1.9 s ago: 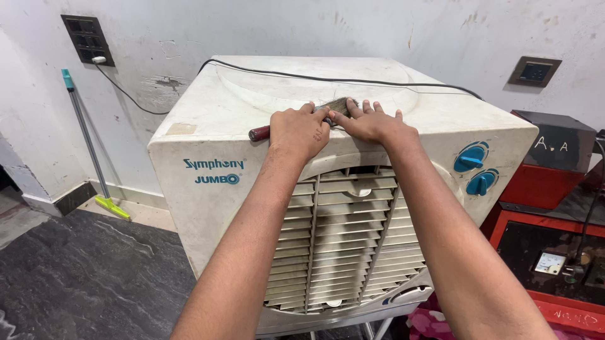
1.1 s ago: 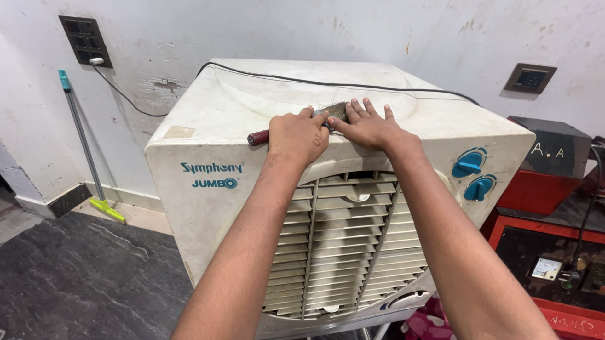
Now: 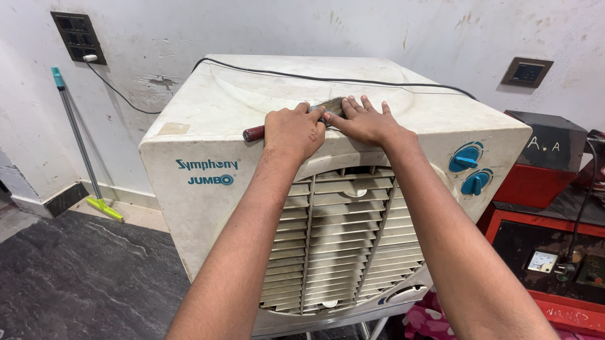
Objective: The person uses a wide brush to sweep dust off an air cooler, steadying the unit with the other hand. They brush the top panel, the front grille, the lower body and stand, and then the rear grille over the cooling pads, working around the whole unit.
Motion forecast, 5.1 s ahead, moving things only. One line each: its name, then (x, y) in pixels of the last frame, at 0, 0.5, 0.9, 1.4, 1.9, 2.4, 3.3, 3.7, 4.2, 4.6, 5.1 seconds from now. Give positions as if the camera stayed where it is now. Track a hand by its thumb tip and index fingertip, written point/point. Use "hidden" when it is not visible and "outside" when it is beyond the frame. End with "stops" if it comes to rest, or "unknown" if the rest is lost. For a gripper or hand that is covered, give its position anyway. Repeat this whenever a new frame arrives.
wide paintbrush with dark red handle: (306, 116) (307, 115) (308, 115) (308, 114) (350, 86) (439, 104) (447, 243) (390, 216) (473, 184) (465, 173) (472, 294)
left hand: (317, 120)/(319, 110) (317, 121)/(319, 110) (320, 119)/(321, 109) (320, 119)/(323, 106) (348, 113)/(355, 62) (373, 110)/(361, 78) (348, 131)/(335, 108) (347, 126)/(338, 103) (350, 135)/(342, 107) (348, 135)/(340, 110) (341, 152)/(341, 122)
right hand: (323, 119)/(343, 98) (324, 119)/(345, 99) (324, 118)/(346, 98) (328, 112)/(352, 84) (367, 122)/(375, 95) (425, 108)/(442, 89) (441, 250)/(446, 227) (380, 222)/(384, 199) (466, 183)/(470, 179) (467, 175)/(462, 142) (459, 295)/(462, 271)

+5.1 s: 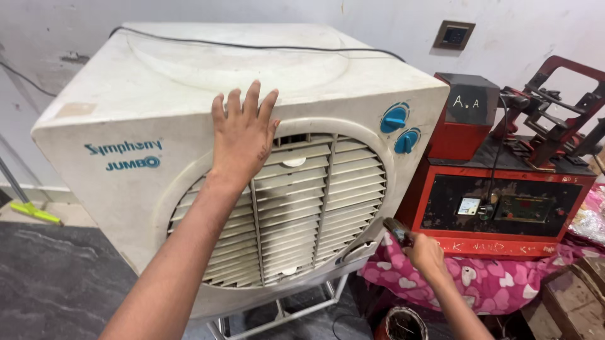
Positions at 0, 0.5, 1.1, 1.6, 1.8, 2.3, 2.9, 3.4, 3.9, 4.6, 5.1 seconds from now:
wide paintbrush with dark red handle: (410, 242) (406, 123) (411, 123) (419, 244) (423, 195) (432, 176) (514, 59) (410, 240) (367, 186) (385, 185) (385, 173)
left hand: (275, 121)/(272, 90) (283, 136)/(271, 85) (284, 143)/(263, 91) (282, 163)/(259, 95) (284, 165)/(259, 94) (282, 177)/(259, 93) (281, 178)/(260, 95) (278, 177)/(259, 96) (277, 176)/(259, 97) (267, 171)/(269, 103) (270, 174)/(269, 104)
right hand: (399, 245)/(401, 223) (397, 132)/(382, 125) (403, 128)/(403, 103) (413, 243)/(406, 227) (413, 202)/(412, 184) (427, 177)/(425, 156) (507, 73)/(521, 41) (404, 236)/(398, 218) (369, 199)/(363, 171) (386, 196)/(382, 173) (390, 178)/(378, 159)

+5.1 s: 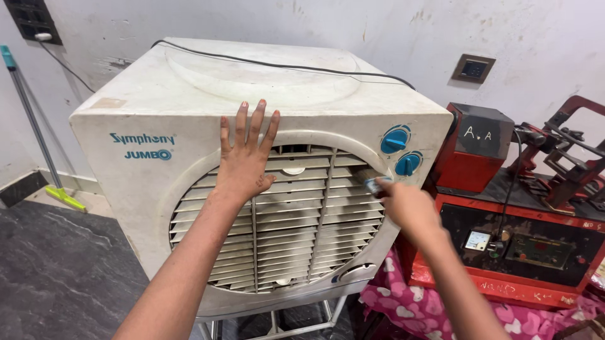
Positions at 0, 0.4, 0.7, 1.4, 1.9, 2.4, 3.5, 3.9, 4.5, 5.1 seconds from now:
wide paintbrush with dark red handle: (382, 192) (360, 199) (372, 198) (356, 185) (328, 166) (358, 169) (320, 200) (362, 189) (262, 225) (311, 214)
left hand: (271, 180)/(275, 114) (270, 182)/(277, 114) (284, 185)/(278, 119) (272, 204)/(276, 150) (248, 206)/(262, 168) (229, 219)/(233, 176) (208, 197)/(217, 154) (197, 191)/(220, 153) (197, 194)/(218, 152) (201, 204)/(219, 154)
right hand: (386, 197)/(376, 178) (371, 202)/(359, 182) (370, 223)/(369, 177) (338, 184)/(348, 176) (320, 155)/(328, 151) (344, 153)/(356, 147) (303, 196)/(309, 177) (346, 180)/(353, 165) (255, 221)/(258, 207) (300, 206)/(307, 194)

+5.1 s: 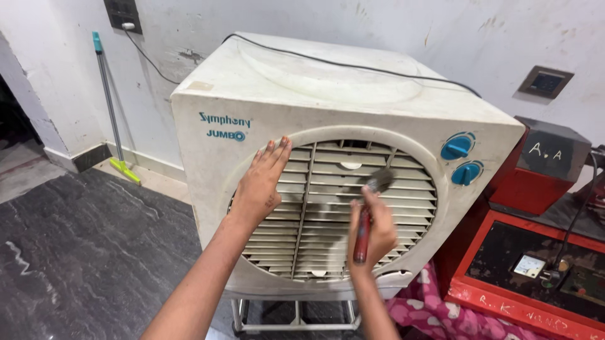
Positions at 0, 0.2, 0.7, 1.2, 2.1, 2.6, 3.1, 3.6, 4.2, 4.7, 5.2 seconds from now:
wide paintbrush with dark red handle: (367, 208) (302, 220) (418, 226) (380, 209) (407, 221) (322, 223) (363, 213) (355, 224) (387, 226) (398, 229) (459, 230)
left hand: (265, 185)/(288, 141) (266, 186)/(288, 142) (259, 188)/(289, 142) (261, 190)/(288, 143) (257, 189)/(290, 145) (255, 193)/(285, 154) (258, 199)/(285, 156) (256, 206)/(283, 166) (259, 214)/(280, 171) stops
right hand: (357, 199)/(366, 188) (287, 222)/(290, 203) (408, 206)/(412, 201) (370, 205)/(373, 204) (394, 219)/(399, 215) (323, 221)/(325, 220) (347, 218)/(349, 215) (346, 228)/(352, 220) (379, 225)/(384, 223) (386, 218)/(390, 219) (447, 213)/(457, 216)

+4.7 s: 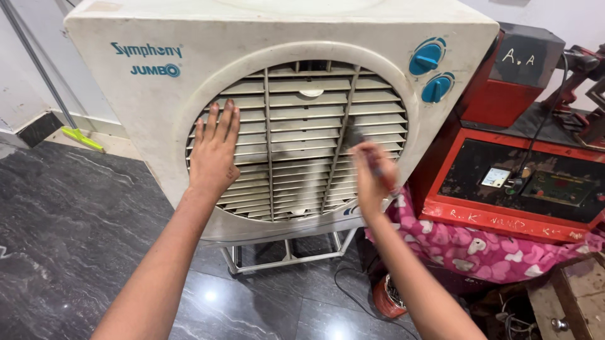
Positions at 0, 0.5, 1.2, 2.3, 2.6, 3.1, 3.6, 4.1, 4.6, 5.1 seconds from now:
wide paintbrush with dark red handle: (367, 156) (429, 149) (393, 162) (291, 167) (328, 162) (349, 127) (357, 133) (348, 133) (357, 114) (339, 109)
right hand: (354, 146)/(358, 147) (416, 134)/(426, 136) (387, 154)/(389, 155) (288, 169)/(291, 164) (318, 159)/(321, 157) (333, 126)/(341, 120) (342, 126)/(349, 124) (338, 140)/(340, 132) (348, 113)/(353, 108) (326, 114)/(331, 106)

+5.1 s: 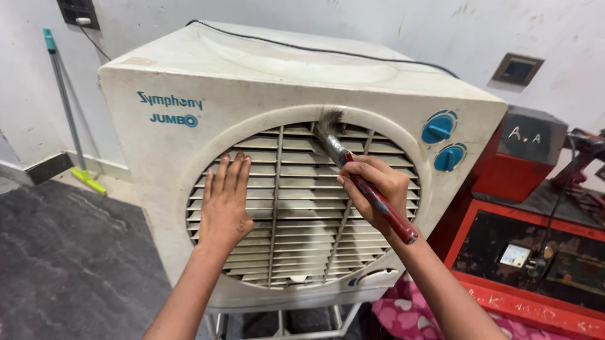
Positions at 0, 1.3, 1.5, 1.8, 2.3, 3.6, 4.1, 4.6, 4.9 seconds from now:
wide paintbrush with dark red handle: (354, 170) (326, 128) (323, 133) (349, 162) (369, 240) (350, 207) (334, 218) (334, 220) (375, 244)
left hand: (236, 213)/(245, 159) (246, 186)/(248, 145) (246, 188)/(247, 148) (254, 191)/(248, 155) (261, 200)/(254, 173) (234, 207)/(253, 171) (227, 204)/(254, 170) (241, 206)/(252, 172) (236, 217)/(232, 192)
right hand: (340, 174)/(346, 166) (315, 136)/(311, 131) (317, 140)/(314, 137) (329, 163)/(331, 162) (355, 242)/(354, 237) (336, 207)/(335, 199) (322, 217)/(322, 214) (325, 218)/(323, 215) (359, 236)/(359, 232)

